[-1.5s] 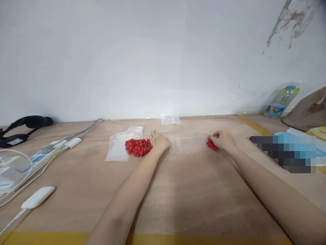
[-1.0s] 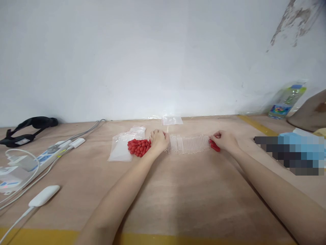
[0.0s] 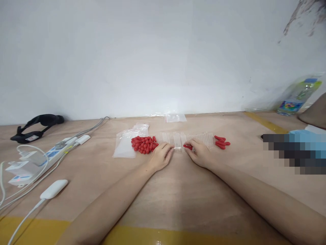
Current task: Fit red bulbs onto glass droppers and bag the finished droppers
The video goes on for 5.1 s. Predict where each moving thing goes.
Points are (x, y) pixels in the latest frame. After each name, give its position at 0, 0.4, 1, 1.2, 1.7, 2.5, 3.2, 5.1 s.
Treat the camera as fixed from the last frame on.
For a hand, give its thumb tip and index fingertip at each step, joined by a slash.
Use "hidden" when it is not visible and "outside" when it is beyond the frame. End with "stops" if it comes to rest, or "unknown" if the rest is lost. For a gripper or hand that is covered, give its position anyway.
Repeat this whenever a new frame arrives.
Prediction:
red rubber bulb: (187, 146) (186, 148) (187, 148) (187, 150) (187, 153) (188, 152) (186, 152) (191, 134)
clear glass dropper tube: (176, 148) (176, 149) (177, 149) (178, 150) (178, 152) (179, 152) (178, 152) (195, 140)
left hand: (172, 150)/(176, 149) (173, 150)/(176, 149) (170, 151)/(178, 149) (169, 152)/(179, 150) (170, 154)/(180, 153) (175, 154)/(178, 151) (176, 153)/(179, 147) (173, 137)/(172, 138)
right hand: (188, 148)/(185, 147) (186, 150)/(182, 149) (186, 149)/(182, 150) (186, 151)/(183, 152) (185, 154)/(182, 154) (186, 154)/(184, 154) (182, 154)/(181, 155) (213, 135)/(218, 136)

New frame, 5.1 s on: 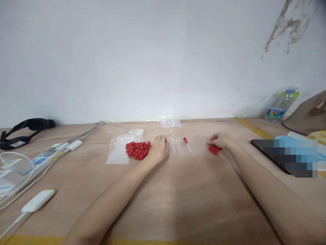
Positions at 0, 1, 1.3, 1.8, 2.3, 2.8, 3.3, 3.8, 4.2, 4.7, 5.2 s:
red rubber bulb: (211, 142) (182, 154) (182, 154) (181, 158) (181, 161) (182, 152) (193, 133) (189, 139) stops
red rubber bulb: hidden hidden hidden hidden hidden hidden hidden hidden (208, 145) (209, 144) (184, 153)
clear glass dropper tube: (166, 143) (172, 154) (172, 154) (173, 158) (173, 160) (175, 156) (195, 143) (192, 147) stops
clear glass dropper tube: hidden hidden hidden hidden hidden hidden hidden hidden hidden (175, 141) (170, 156)
left hand: (167, 143)/(167, 144) (165, 157)/(173, 153) (167, 158)/(174, 154) (170, 161)/(175, 160) (172, 163)/(176, 162) (172, 159)/(175, 154) (170, 158)/(171, 157) (168, 152)/(168, 152) (175, 143)/(170, 142) (174, 143)/(171, 144) (166, 158)/(168, 156)
right hand: (206, 141)/(211, 142) (181, 157)/(178, 155) (181, 157)/(177, 156) (180, 160)/(176, 160) (179, 164)/(176, 163) (180, 154)/(178, 150) (191, 134)/(192, 134) (204, 139)/(206, 139) (204, 142)/(212, 147) (204, 141)/(209, 145) (182, 154)/(179, 153)

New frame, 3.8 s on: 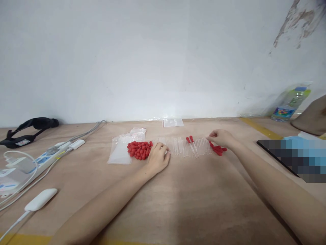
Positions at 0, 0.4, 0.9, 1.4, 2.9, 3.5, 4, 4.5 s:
red rubber bulb: hidden (212, 145) (212, 144) (187, 153) (186, 163) (186, 160) (184, 163) (198, 134)
clear glass dropper tube: hidden hidden (177, 141) (173, 156) (176, 162) (176, 161) (176, 164) (190, 145)
left hand: (170, 152)/(170, 152) (177, 143)/(173, 142) (177, 143)/(174, 144) (168, 158)/(170, 156) (170, 163)/(176, 163) (172, 163)/(175, 161) (174, 165)/(177, 164) (171, 160)/(172, 152)
right hand: (207, 139)/(210, 139) (208, 142)/(215, 147) (207, 141)/(213, 145) (185, 154)/(182, 153) (182, 165)/(181, 166) (184, 163)/(183, 163) (181, 166)/(180, 165) (194, 137)/(193, 134)

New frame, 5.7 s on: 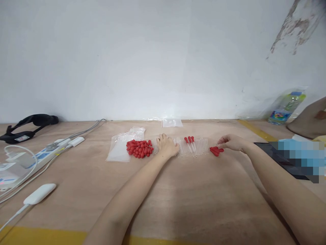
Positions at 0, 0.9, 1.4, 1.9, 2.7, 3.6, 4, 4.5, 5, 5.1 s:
red rubber bulb: (216, 148) (187, 146) (180, 156) (181, 159) (180, 162) (195, 134) (192, 135) (194, 139) stops
clear glass dropper tube: hidden (167, 152) (171, 156) (172, 159) (172, 161) (196, 144) (194, 146) (196, 148) stops
left hand: (177, 143)/(171, 144) (163, 154)/(167, 152) (165, 159)/(171, 156) (164, 160)/(173, 159) (167, 162)/(175, 161) (166, 158)/(166, 158) (166, 159)/(163, 159) (181, 143)/(173, 143) (179, 142)/(175, 142) (177, 141)/(174, 143)
right hand: (218, 147)/(218, 146) (189, 150)/(184, 146) (178, 159)/(176, 157) (179, 160)/(177, 161) (177, 163)/(176, 164) (191, 133)/(194, 134) (187, 134)/(190, 134) (215, 148)/(213, 146) (217, 150)/(217, 149) (218, 149)/(216, 148)

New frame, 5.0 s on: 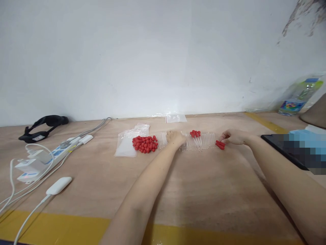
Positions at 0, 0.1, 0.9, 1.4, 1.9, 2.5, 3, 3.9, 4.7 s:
red rubber bulb: (223, 140) (223, 140) (185, 150) (185, 152) (186, 153) (186, 152) (187, 156) (203, 123) (210, 135)
clear glass dropper tube: (181, 135) (181, 134) (175, 150) (176, 152) (177, 154) (176, 154) (177, 156) (200, 133) (207, 143)
left hand: (184, 137)/(180, 138) (181, 136)/(179, 138) (167, 153)/(173, 150) (167, 154)/(176, 152) (168, 155)/(176, 153) (171, 157)/(176, 153) (174, 158)/(179, 157) (172, 153)/(173, 151) (188, 140)/(183, 140)
right hand: (223, 144)/(222, 143) (223, 143)/(222, 142) (185, 153)/(181, 152) (185, 154)/(181, 155) (185, 155)/(183, 156) (185, 155)/(183, 156) (184, 158)/(183, 159) (200, 122)/(199, 122) unknown

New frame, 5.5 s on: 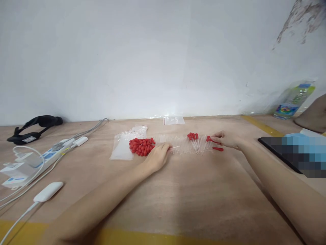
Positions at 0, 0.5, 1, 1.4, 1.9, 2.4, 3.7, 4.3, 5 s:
red rubber bulb: (199, 150) (184, 153) (184, 155) (185, 157) (184, 159) (202, 130) (202, 136) stops
red rubber bulb: (218, 148) (218, 148) (218, 148) (218, 148) (218, 148) hidden (217, 145) (217, 142) (218, 138)
clear glass dropper tube: (174, 148) (174, 154) (175, 156) (176, 158) (177, 159) (194, 141) (202, 145) stops
left hand: (171, 149)/(173, 148) (167, 157)/(171, 155) (169, 158)/(175, 156) (171, 159)/(178, 158) (173, 160)/(179, 158) (172, 155)/(172, 146) (179, 143)/(173, 142) (183, 142)/(176, 141) (184, 139)/(179, 139)

